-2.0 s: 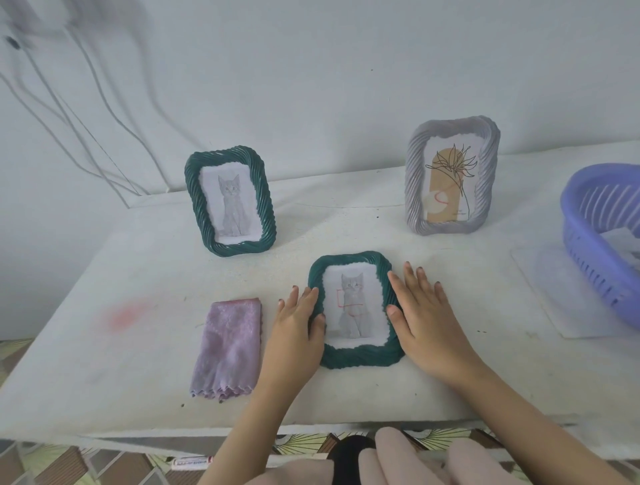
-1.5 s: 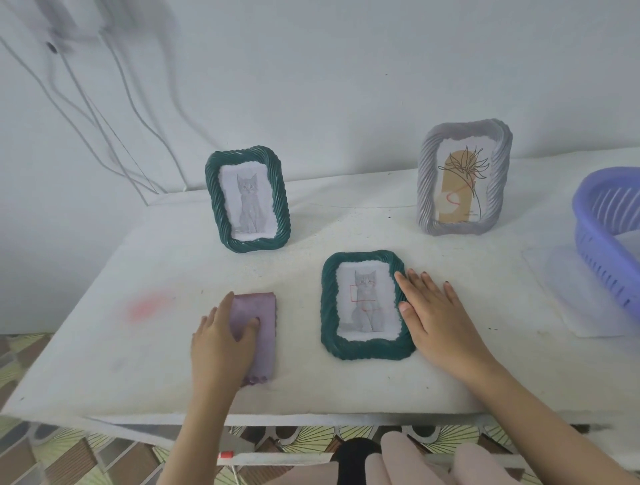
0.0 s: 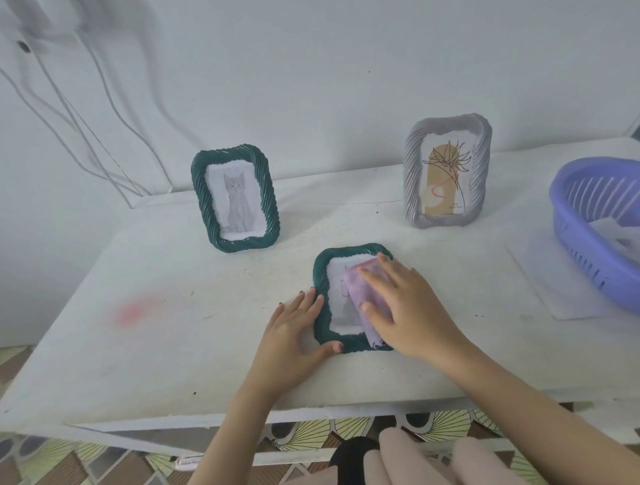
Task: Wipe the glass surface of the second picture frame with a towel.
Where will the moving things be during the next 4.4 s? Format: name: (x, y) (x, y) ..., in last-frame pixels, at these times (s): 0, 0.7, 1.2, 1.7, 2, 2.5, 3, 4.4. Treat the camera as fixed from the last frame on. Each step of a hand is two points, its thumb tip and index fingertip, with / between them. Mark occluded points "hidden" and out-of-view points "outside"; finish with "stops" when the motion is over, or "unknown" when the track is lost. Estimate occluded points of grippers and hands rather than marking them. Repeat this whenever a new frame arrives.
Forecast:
purple towel: (367, 295) (353, 286) (359, 264) (372, 300) (356, 264) (386, 313) (384, 305) (226, 307)
left hand: (347, 344)/(323, 288) (343, 337)/(325, 284) (343, 337)/(326, 284) (344, 338)/(326, 284) (346, 337)/(325, 283) (346, 337)/(326, 284) (347, 305)/(338, 265) (338, 320)/(326, 271)
right hand: (366, 300)/(358, 265) (357, 307)/(337, 288) (361, 275)/(346, 254) (380, 306)/(359, 295) (356, 270)/(341, 259) (383, 316)/(361, 307) (387, 280)/(376, 267) (388, 289)/(394, 244)

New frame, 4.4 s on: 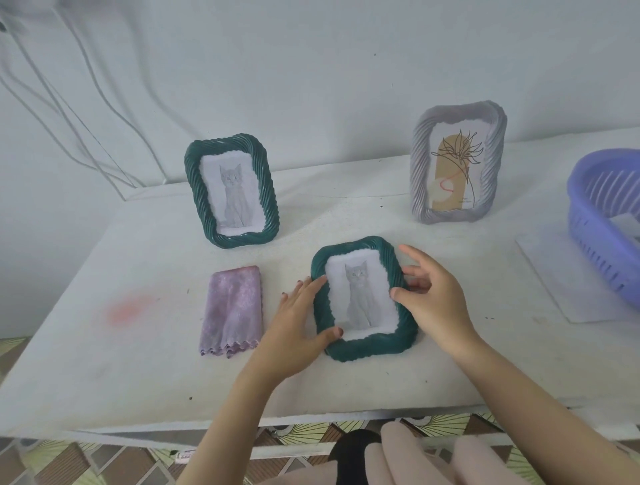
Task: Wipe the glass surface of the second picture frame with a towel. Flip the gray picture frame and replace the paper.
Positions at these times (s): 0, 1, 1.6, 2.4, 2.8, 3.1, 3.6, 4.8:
green picture frame with cat picture: (362, 298) (360, 263) (350, 198) (337, 168) (339, 179) (341, 188) (341, 185) (341, 179)
left hand: (341, 322)/(328, 271) (316, 271)/(321, 221) (305, 214)/(303, 151) (301, 187)/(299, 125) (300, 195)/(300, 132) (301, 204)/(300, 141) (301, 199)/(298, 136) (362, 181)/(382, 142)
right hand: (394, 290)/(400, 242) (412, 233)/(421, 189) (395, 162)/(395, 125) (368, 136)/(367, 113) (371, 152)/(372, 122) (376, 153)/(383, 125) (389, 140)/(374, 125) (481, 164)/(489, 138)

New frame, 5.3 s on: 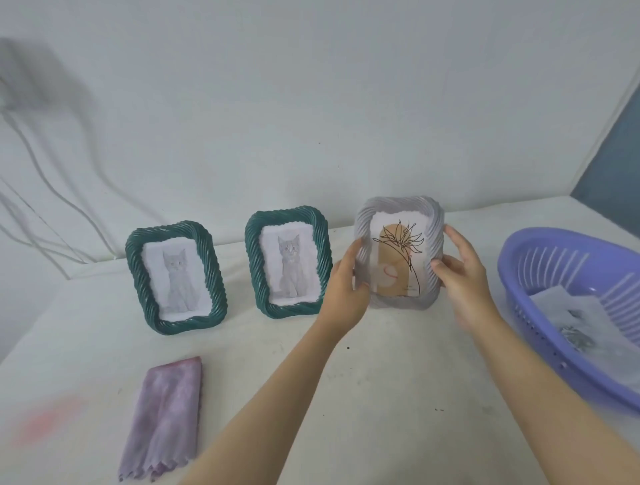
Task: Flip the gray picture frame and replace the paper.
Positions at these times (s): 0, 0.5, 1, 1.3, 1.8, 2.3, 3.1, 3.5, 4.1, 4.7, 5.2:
gray picture frame: (398, 252) (401, 311) (351, 338) (348, 360) (329, 401) (329, 412) stops
brown cardboard frame backing: hidden hidden (359, 338) (350, 357) (328, 396) (327, 408) stops
paper with flower print: (397, 254) (400, 316) hidden hidden hidden hidden hidden hidden hidden hidden hidden
left hand: (360, 289)/(364, 239) (385, 284)/(358, 246) (322, 316)/(307, 270) (294, 341)/(304, 293) (272, 383)/(293, 351) (307, 394)/(285, 343) (326, 451)/(291, 339) (329, 442)/(296, 329) outside/(299, 447) outside outside/(305, 478)
right hand: (432, 261)/(440, 225) (426, 310)/(444, 275) (390, 337)/(383, 309) (394, 335)/(396, 310) (376, 382)/(376, 343) (351, 384)/(361, 341) (335, 427)/(345, 338) (331, 417)/(341, 328) outside/(361, 435) (374, 474)/(362, 469) (372, 469)/(358, 458)

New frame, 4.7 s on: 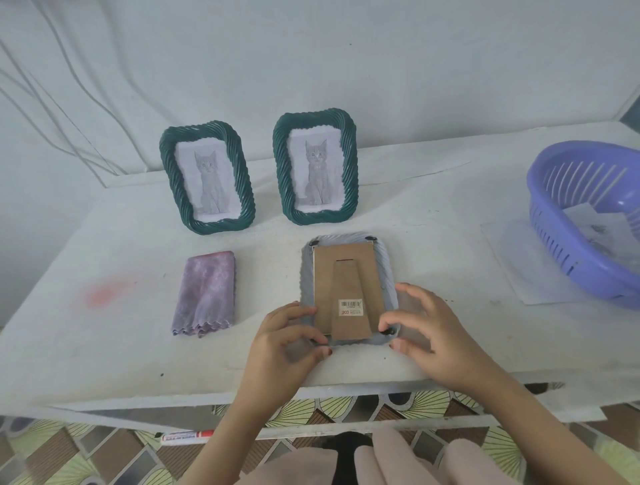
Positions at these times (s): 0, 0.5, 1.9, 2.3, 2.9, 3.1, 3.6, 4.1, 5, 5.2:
brown cardboard frame backing: (348, 289) (348, 289) (357, 272) (432, 262) stops
paper with flower print: hidden hidden (347, 285) (347, 285) (347, 285) (347, 285) (348, 277) (403, 248) (617, 260) (625, 262)
purple plastic basket: (592, 219) (592, 219) (592, 219) (592, 219) (592, 219) (592, 219) (592, 219) (592, 219) outside outside
left hand: (327, 349)/(327, 345) (331, 342)/(329, 335) (344, 325)/(331, 265) (337, 327)/(329, 280) (329, 309)/(325, 275) (328, 310)/(325, 276) (332, 306)/(324, 272) (359, 269)/(366, 248) (491, 267)/(504, 244) (505, 269)/(507, 246)
right hand: (388, 340)/(378, 333) (387, 334)/(375, 323) (391, 275)/(379, 259) (463, 264)/(449, 249) (428, 272)/(412, 250) (378, 284)/(370, 259) (378, 281)/(365, 269) (428, 264)/(422, 247) outside outside

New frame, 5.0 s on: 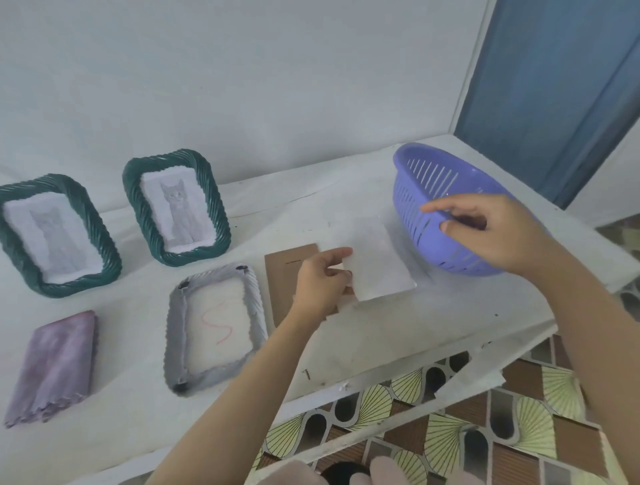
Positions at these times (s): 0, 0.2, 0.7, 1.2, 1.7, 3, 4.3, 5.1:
paper with flower print: (372, 260) (378, 259) (387, 271) stops
paper with cat print: (425, 231) (425, 231) (425, 231) (425, 231) (433, 242) (323, 221) (212, 324) (208, 324)
purple plastic basket: (455, 205) (459, 206) (453, 219) (448, 219) stops
left hand: (344, 276)/(352, 252) (359, 274)/(361, 253) (370, 273)/(370, 251) (394, 230)/(384, 202) (403, 242)/(393, 212) (305, 237)/(305, 217) (189, 329)/(185, 310) (73, 335)/(86, 317)
right hand: (444, 223)/(421, 213) (438, 222)/(418, 210) (409, 257)/(390, 243) (443, 226)/(428, 218) (471, 235)/(455, 227) (332, 281)/(324, 253) (232, 310)/(232, 284) (234, 311)/(233, 291)

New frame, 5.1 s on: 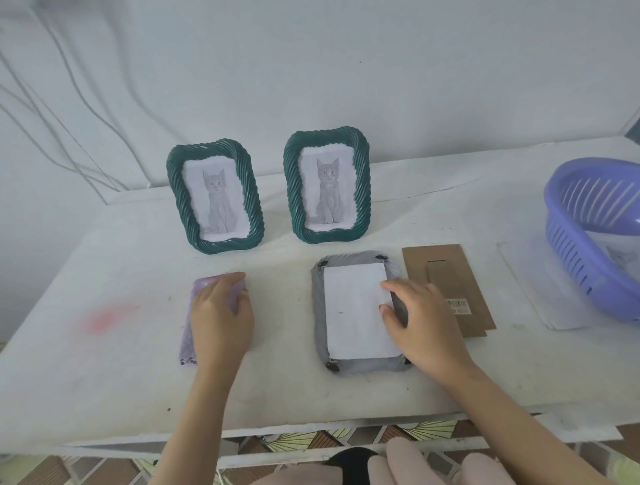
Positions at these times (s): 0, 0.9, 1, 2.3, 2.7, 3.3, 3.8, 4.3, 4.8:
brown cardboard frame backing: (449, 287) (435, 275) (438, 260) (360, 308) (362, 308) (364, 307) (364, 308) stops
left hand: (236, 294)/(243, 279) (302, 306)/(305, 290) (317, 316)/(317, 294) (339, 346)/(317, 289) (342, 339)/(324, 291) (346, 337)/(328, 283) (345, 348)/(329, 291) (334, 321)/(326, 294) (332, 287)/(327, 259)
right hand: (384, 303)/(381, 282) (460, 268)/(450, 251) (475, 257)/(452, 244) (387, 308)/(378, 287) (389, 308)/(379, 288) (393, 304)/(384, 282) (393, 314)/(386, 284) (393, 309)/(386, 285) (385, 277)/(383, 250)

